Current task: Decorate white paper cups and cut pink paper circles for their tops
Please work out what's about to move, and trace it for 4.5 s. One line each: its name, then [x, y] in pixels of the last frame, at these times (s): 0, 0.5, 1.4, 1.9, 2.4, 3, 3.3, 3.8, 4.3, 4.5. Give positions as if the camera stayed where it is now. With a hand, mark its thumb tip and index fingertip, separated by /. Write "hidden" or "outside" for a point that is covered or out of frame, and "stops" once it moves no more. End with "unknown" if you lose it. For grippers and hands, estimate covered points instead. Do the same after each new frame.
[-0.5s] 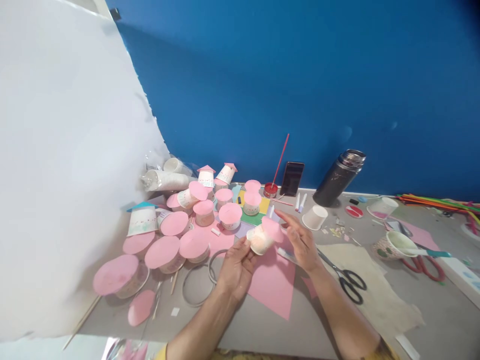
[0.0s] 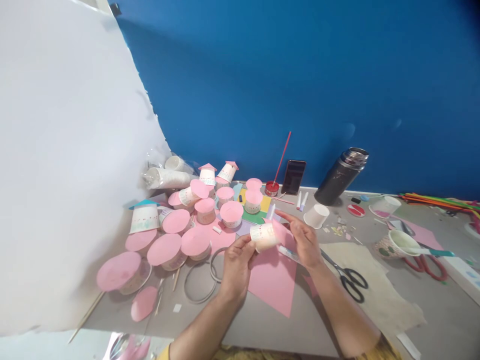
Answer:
decorated paper cup with pink top: [268, 236] [264, 230] [261, 227] [270, 220] [148, 183] [165, 196] stops
left hand: [258, 240]/[256, 236] [248, 237]/[250, 226] [247, 237]/[249, 233] [264, 242]/[262, 243] [149, 209]/[151, 201] [141, 216]/[126, 210] [225, 256]/[228, 256] [274, 262]/[279, 265] [276, 265]/[280, 273] [280, 268]/[282, 277]
right hand: [289, 222]/[277, 214] [286, 219]/[279, 218] [275, 232]/[275, 236] [279, 229]/[277, 234] [278, 230]/[273, 235] [275, 231]/[272, 238] [273, 232]/[269, 239] [276, 223]/[271, 238] [270, 228]/[271, 238] [273, 226]/[274, 235]

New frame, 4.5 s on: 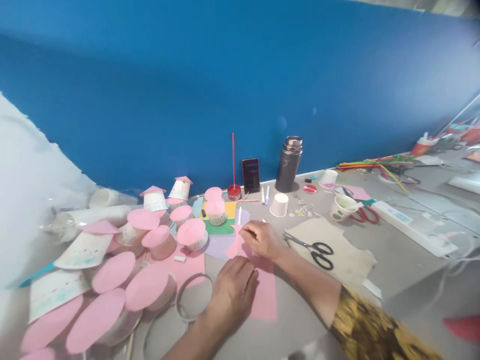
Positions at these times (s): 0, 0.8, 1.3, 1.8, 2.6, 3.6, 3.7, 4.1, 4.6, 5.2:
white paper cup: [279, 205] [279, 205] [279, 205] [280, 194] [276, 207] [252, 227] [246, 240] [241, 248] [232, 248] [230, 249]
left hand: [255, 274]/[261, 282] [253, 273]/[256, 278] [252, 273]/[254, 279] [250, 273]/[254, 278] [251, 273]/[254, 278] [244, 258]/[225, 237] [247, 258]/[220, 232] [241, 250]/[229, 235] [227, 240]/[231, 238] [225, 240]/[230, 236]
right hand: [241, 232]/[244, 241] [246, 224]/[250, 234] [266, 204]/[267, 198] [282, 191]/[285, 186] [272, 206]/[278, 191] [252, 225]/[250, 211] [245, 239]/[241, 222] [247, 226]/[245, 221] [265, 203]/[264, 210] [266, 231]/[266, 223]

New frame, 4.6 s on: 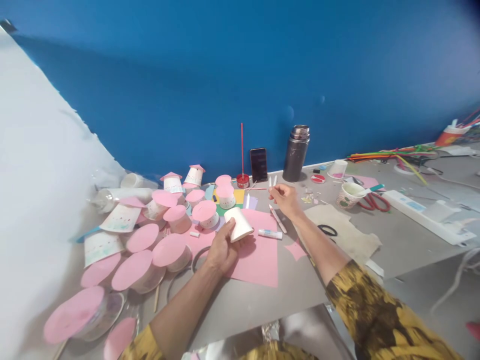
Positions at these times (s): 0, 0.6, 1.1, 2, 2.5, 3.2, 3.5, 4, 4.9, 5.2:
white paper cup: [239, 225] [237, 226] [231, 224] [231, 224] [230, 225] stops
white marker with peach tip: [277, 219] [276, 217] [263, 199] [257, 200] [252, 203] [248, 216] stops
left hand: [234, 218]/[238, 217] [232, 219]/[238, 215] [225, 216]/[233, 215] [221, 215]/[235, 214] [223, 217]/[237, 216] [228, 216]/[237, 217] stops
right hand: [270, 188]/[269, 195] [272, 215]/[271, 208] [262, 201]/[258, 191] [256, 198]/[257, 205] [256, 202]/[259, 208] [249, 221]/[253, 225] [247, 223]/[251, 226] [248, 221]/[250, 225] [248, 219]/[251, 222] [248, 223]/[252, 227]

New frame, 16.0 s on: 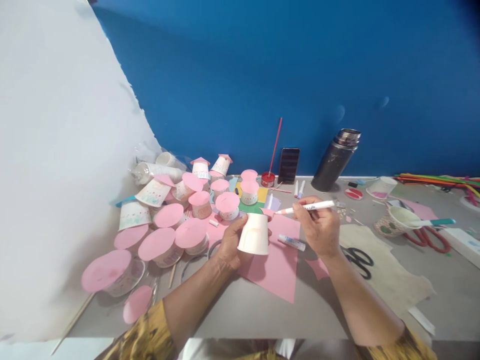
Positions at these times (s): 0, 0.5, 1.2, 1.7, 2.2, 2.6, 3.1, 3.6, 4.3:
white marker with peach tip: [305, 208] [310, 204] [292, 221] [288, 223] [289, 222] [287, 223] [289, 222] [289, 220] [292, 218]
left hand: [249, 214]/[267, 218] [247, 210]/[260, 212] [252, 211]/[257, 214] [253, 212]/[258, 216] stops
right hand: [294, 204]/[296, 211] [300, 199]/[301, 204] [280, 221]/[280, 225] [279, 222]/[279, 226] [278, 221]/[279, 226] [276, 223]/[277, 228] [277, 222]/[278, 227] [279, 219]/[281, 225] [282, 217]/[283, 223]

